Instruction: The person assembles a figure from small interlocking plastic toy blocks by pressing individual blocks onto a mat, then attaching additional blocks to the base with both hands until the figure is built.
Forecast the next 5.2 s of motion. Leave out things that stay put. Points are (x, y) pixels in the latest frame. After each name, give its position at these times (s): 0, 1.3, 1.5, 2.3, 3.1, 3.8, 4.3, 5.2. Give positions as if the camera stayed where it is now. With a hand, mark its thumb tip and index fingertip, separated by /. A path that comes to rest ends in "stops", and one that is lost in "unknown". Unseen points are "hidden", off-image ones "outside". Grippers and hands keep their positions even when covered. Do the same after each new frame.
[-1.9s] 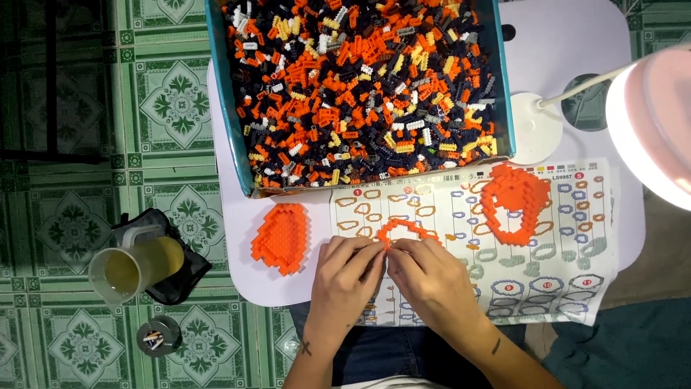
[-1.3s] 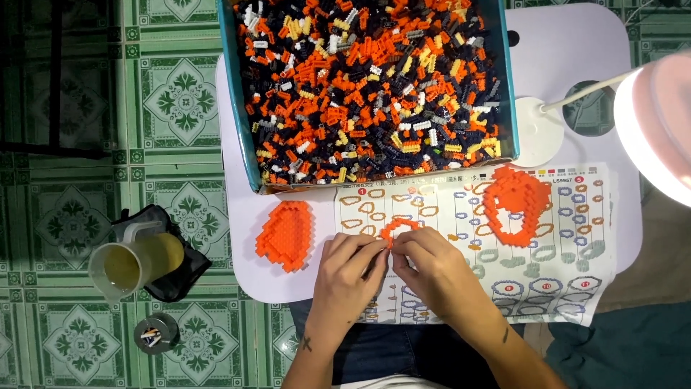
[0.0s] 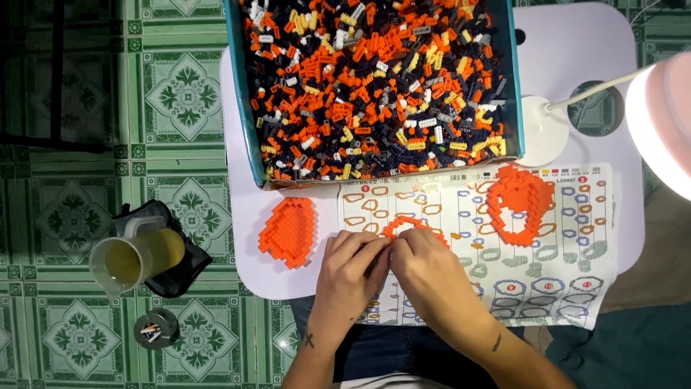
thin curved orange block outline: (410, 226) (404, 251) (403, 253) (397, 264) (396, 264) (395, 265) stops
left hand: (390, 257)/(389, 239) (328, 117)/(326, 107) (320, 116)/(320, 106) (367, 269)/(367, 250) (372, 253)/(374, 240) (371, 252)/(373, 238) (369, 250)/(370, 233) (374, 244)/(374, 232)
right hand: (399, 262)/(399, 253) (395, 233)/(406, 225) (399, 235)/(411, 229) (399, 240)/(403, 228) (396, 244)/(397, 228) (397, 246)/(395, 229) (400, 247)/(391, 227) (396, 252)/(389, 229)

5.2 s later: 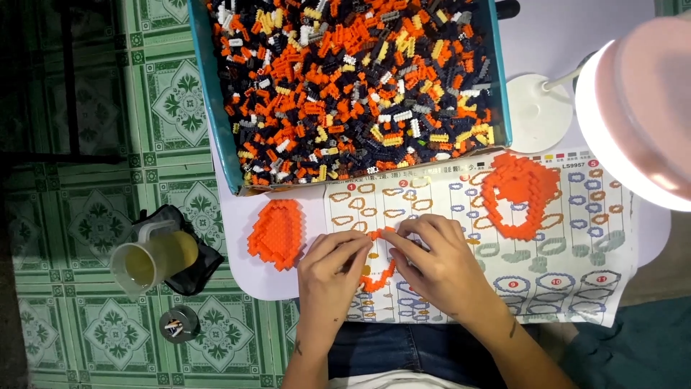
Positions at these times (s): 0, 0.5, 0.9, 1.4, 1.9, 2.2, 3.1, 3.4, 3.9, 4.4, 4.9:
thin curved orange block outline: (387, 270) (387, 270) (387, 270) (387, 271) (386, 270) (385, 270) (385, 269) (386, 269) (384, 266) (383, 256) (376, 253)
right hand: (394, 258)/(383, 234) (393, 258)/(383, 234) (394, 259)/(383, 233) (393, 257)/(383, 233) (392, 257)/(383, 232) (391, 257)/(383, 231) (390, 255)/(383, 230) (390, 255)/(383, 231) (390, 254)/(383, 230) (388, 252)/(380, 227) (384, 242)/(378, 225)

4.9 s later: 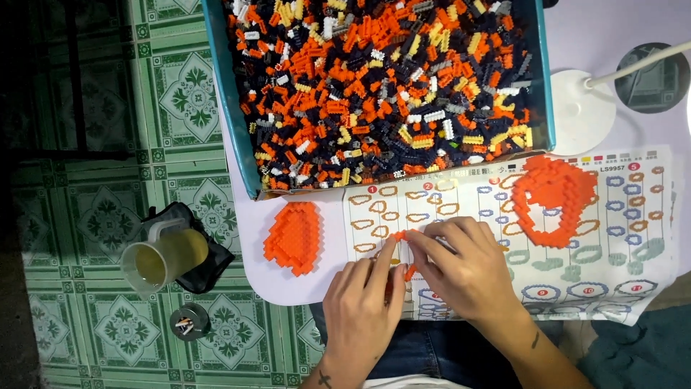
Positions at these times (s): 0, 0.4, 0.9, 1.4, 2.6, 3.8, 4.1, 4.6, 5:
thin curved orange block outline: (408, 261) (407, 262) (408, 262) (418, 247) (417, 247) (418, 242) stops
left hand: (398, 270)/(391, 240) (395, 284)/(391, 262) (393, 282)/(391, 264) (392, 281)/(390, 265) (388, 278)/(390, 262) (397, 282)/(398, 264) (409, 278)/(406, 259) (392, 235)/(387, 221) (387, 234)/(386, 225)
right hand: (416, 249)/(410, 231) (421, 240)/(420, 226) (423, 239)/(422, 227) (473, 184)/(475, 170) (450, 141)/(436, 122) (459, 274)/(450, 255) (451, 273)/(445, 255) (439, 271)/(432, 253) (440, 272)/(432, 255)

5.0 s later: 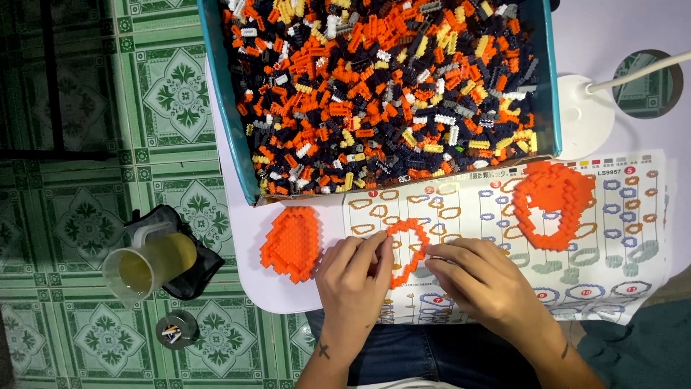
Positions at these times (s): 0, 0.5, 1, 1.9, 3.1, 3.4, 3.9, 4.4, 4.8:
thin curved orange block outline: (415, 249) (413, 249) (416, 250) (415, 251) (412, 243) (412, 244) (412, 245) (435, 243) (434, 249)
left hand: (385, 242)/(384, 234) (382, 244)/(381, 234) (388, 241)/(386, 229) (437, 278)/(433, 259) (435, 284)/(436, 263) (432, 285)/(435, 264) (435, 295)/(440, 258) (441, 273)/(424, 238) (446, 278)/(430, 247)
right hand: (438, 279)/(431, 263) (442, 280)/(433, 263) (450, 274)/(446, 259) (469, 277)/(464, 259) (457, 278)/(449, 259) (462, 281)/(447, 257) (474, 272)/(451, 248) (450, 141)/(444, 124) (445, 127)/(443, 110)

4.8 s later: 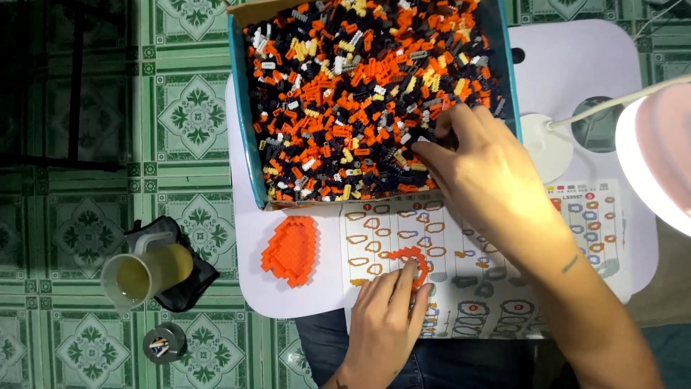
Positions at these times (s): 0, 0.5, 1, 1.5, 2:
left hand: (426, 289)/(412, 260) (388, 274)/(388, 259) (382, 275)/(384, 261) (399, 292)/(402, 278) (411, 307)/(413, 294)
right hand: (423, 154)/(421, 141) (427, 159)/(427, 154) (432, 156)/(430, 146) (442, 281)/(445, 271) (420, 314)/(420, 300)

